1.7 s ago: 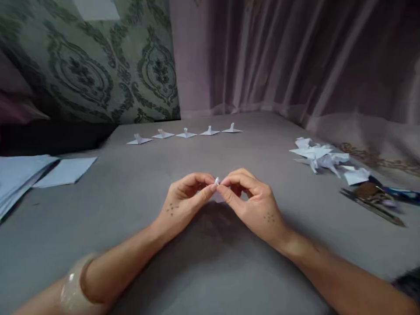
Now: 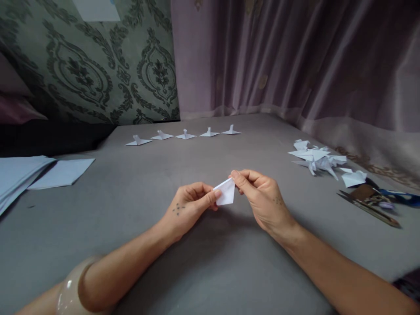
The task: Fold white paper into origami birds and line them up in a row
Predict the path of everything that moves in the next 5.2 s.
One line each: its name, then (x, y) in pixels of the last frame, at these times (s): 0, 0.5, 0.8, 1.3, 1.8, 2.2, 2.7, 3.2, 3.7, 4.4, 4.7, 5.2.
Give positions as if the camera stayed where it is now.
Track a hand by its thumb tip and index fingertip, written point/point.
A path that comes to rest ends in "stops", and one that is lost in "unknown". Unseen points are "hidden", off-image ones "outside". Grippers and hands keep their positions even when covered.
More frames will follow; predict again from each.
partly folded white origami paper: (225, 192) (217, 181) (217, 180) (216, 182) (217, 180) (216, 183) (217, 189) (219, 191) (219, 191) (218, 180) (215, 186) (212, 195)
left hand: (225, 192)/(221, 202) (212, 182)/(215, 190) (219, 186)/(215, 179) (219, 188)/(219, 180) (217, 188)/(218, 183) (215, 191)/(214, 185) (207, 196)/(216, 195) (207, 199)/(217, 198) (208, 200)/(219, 198) (215, 191)/(212, 188) (216, 189)/(217, 184) (215, 187)/(213, 195)
right hand: (233, 173)/(231, 182) (222, 183)/(214, 179) (220, 187)/(216, 181) (218, 189)/(218, 183) (220, 187)/(218, 186) (222, 187)/(219, 188) (226, 193)/(216, 181) (225, 193)/(220, 187) (228, 193)/(222, 188) (220, 191)/(223, 182) (218, 192)/(215, 192) (214, 197)/(215, 202)

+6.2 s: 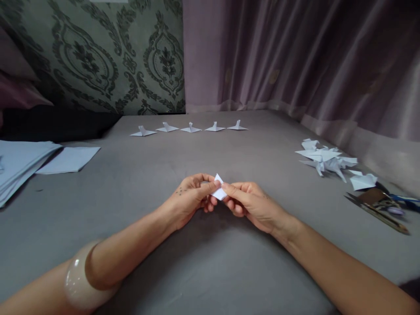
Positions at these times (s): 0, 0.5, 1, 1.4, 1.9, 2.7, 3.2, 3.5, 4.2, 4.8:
partly folded white origami paper: (219, 188) (224, 184) (209, 181) (204, 180) stops
left hand: (222, 181)/(219, 184) (223, 185)/(226, 184) (211, 171)/(213, 179) (205, 169)/(206, 178) (190, 173)/(198, 174) (197, 175)/(201, 181) (198, 176)/(198, 180) (197, 176)/(198, 176) (194, 189)/(197, 191) (207, 184)/(199, 184)
right hand: (221, 184)/(218, 202) (225, 177)/(233, 193) (210, 163)/(210, 170) (206, 157)/(205, 173) (204, 172)/(204, 175) (211, 176)/(207, 180) (210, 175)/(209, 179) (210, 175)/(211, 180) (220, 180)/(209, 181) (217, 184)/(205, 185)

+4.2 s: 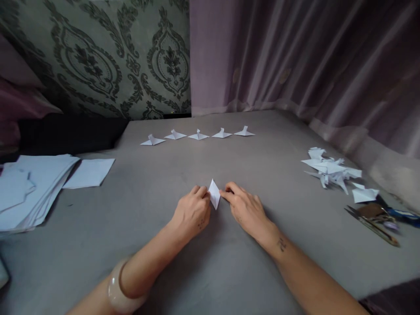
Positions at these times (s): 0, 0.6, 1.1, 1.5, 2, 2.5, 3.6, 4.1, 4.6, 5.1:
left hand: (206, 204)/(208, 204) (218, 200)/(210, 198) (212, 200)/(210, 201) (210, 183)/(214, 187) (216, 190)/(214, 195) (209, 195)/(209, 193) (208, 193)/(208, 198) (207, 199)/(213, 200) (212, 195)/(208, 203) (215, 194)/(211, 196)
right hand: (230, 196)/(219, 195) (227, 199)/(215, 200) (225, 197)/(214, 195) (220, 193)/(219, 181) (220, 191)/(220, 193) (226, 199)/(215, 193) (219, 192)/(219, 195) (221, 193)/(216, 193) (229, 200)/(221, 199) (221, 194)/(220, 186)

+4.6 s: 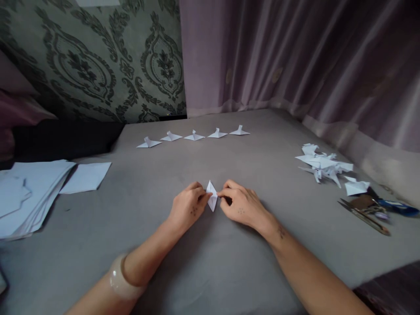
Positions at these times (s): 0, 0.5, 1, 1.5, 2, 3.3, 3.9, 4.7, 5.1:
partly folded white origami paper: (212, 196) (214, 194) (215, 186) (211, 181) (213, 182) (216, 193) (211, 193) (214, 200) (214, 201)
left hand: (209, 194)/(205, 202) (211, 192)/(208, 195) (213, 189)/(210, 181) (209, 186)/(210, 188) (212, 188)/(214, 187) (217, 194)/(215, 195) (215, 190)/(207, 187) (221, 196)/(220, 198) (221, 196)/(219, 201)
right hand: (225, 197)/(217, 197) (217, 193)/(216, 184) (219, 186)/(216, 186) (225, 185)/(221, 183) (218, 188)/(217, 187) (217, 192)/(217, 193) (215, 192)/(211, 190) (214, 193)/(213, 193) (216, 192)/(215, 194)

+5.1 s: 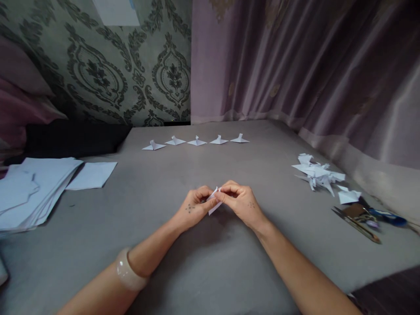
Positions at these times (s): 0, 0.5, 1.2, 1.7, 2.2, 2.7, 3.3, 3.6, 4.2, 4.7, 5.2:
partly folded white origami paper: (215, 201) (214, 201) (216, 203) (214, 202) (212, 201) (206, 193) (209, 194) (208, 197) stops
left hand: (221, 197)/(219, 203) (221, 197)/(219, 203) (224, 202)/(220, 207) (221, 201)/(218, 206) (220, 200)/(215, 206) (212, 186)/(210, 190) (209, 193)/(209, 192) (208, 195)/(206, 191) (201, 205)/(206, 199) (202, 198)/(202, 202) (202, 198)/(201, 201)
right hand: (217, 193)/(216, 195) (218, 192)/(216, 194) (222, 190)/(225, 194) (215, 196)/(215, 198) (217, 194)/(214, 197) (213, 190)/(212, 193) (214, 194)/(212, 198) (218, 196)/(213, 192) (214, 203)/(209, 199) (214, 196)/(212, 198) (213, 195)/(213, 197)

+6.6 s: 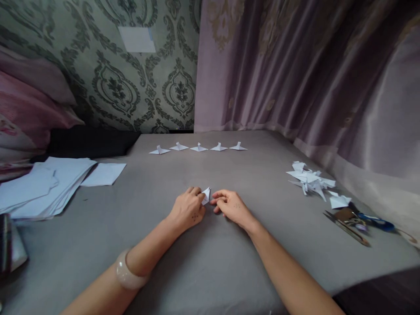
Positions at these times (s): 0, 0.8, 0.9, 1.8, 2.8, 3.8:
partly folded white origami paper: (206, 196) (207, 195) (207, 194) (215, 196) (209, 198) (209, 196)
left hand: (201, 204)/(204, 202) (205, 207)/(205, 200) (206, 204)/(204, 201) (210, 187)/(211, 197) (201, 206)/(206, 203) (204, 200)/(203, 204)
right hand: (217, 202)/(212, 197) (216, 201)/(212, 194) (215, 200)/(211, 194) (215, 189)/(215, 192) (216, 203)/(210, 202) (215, 198)/(214, 202)

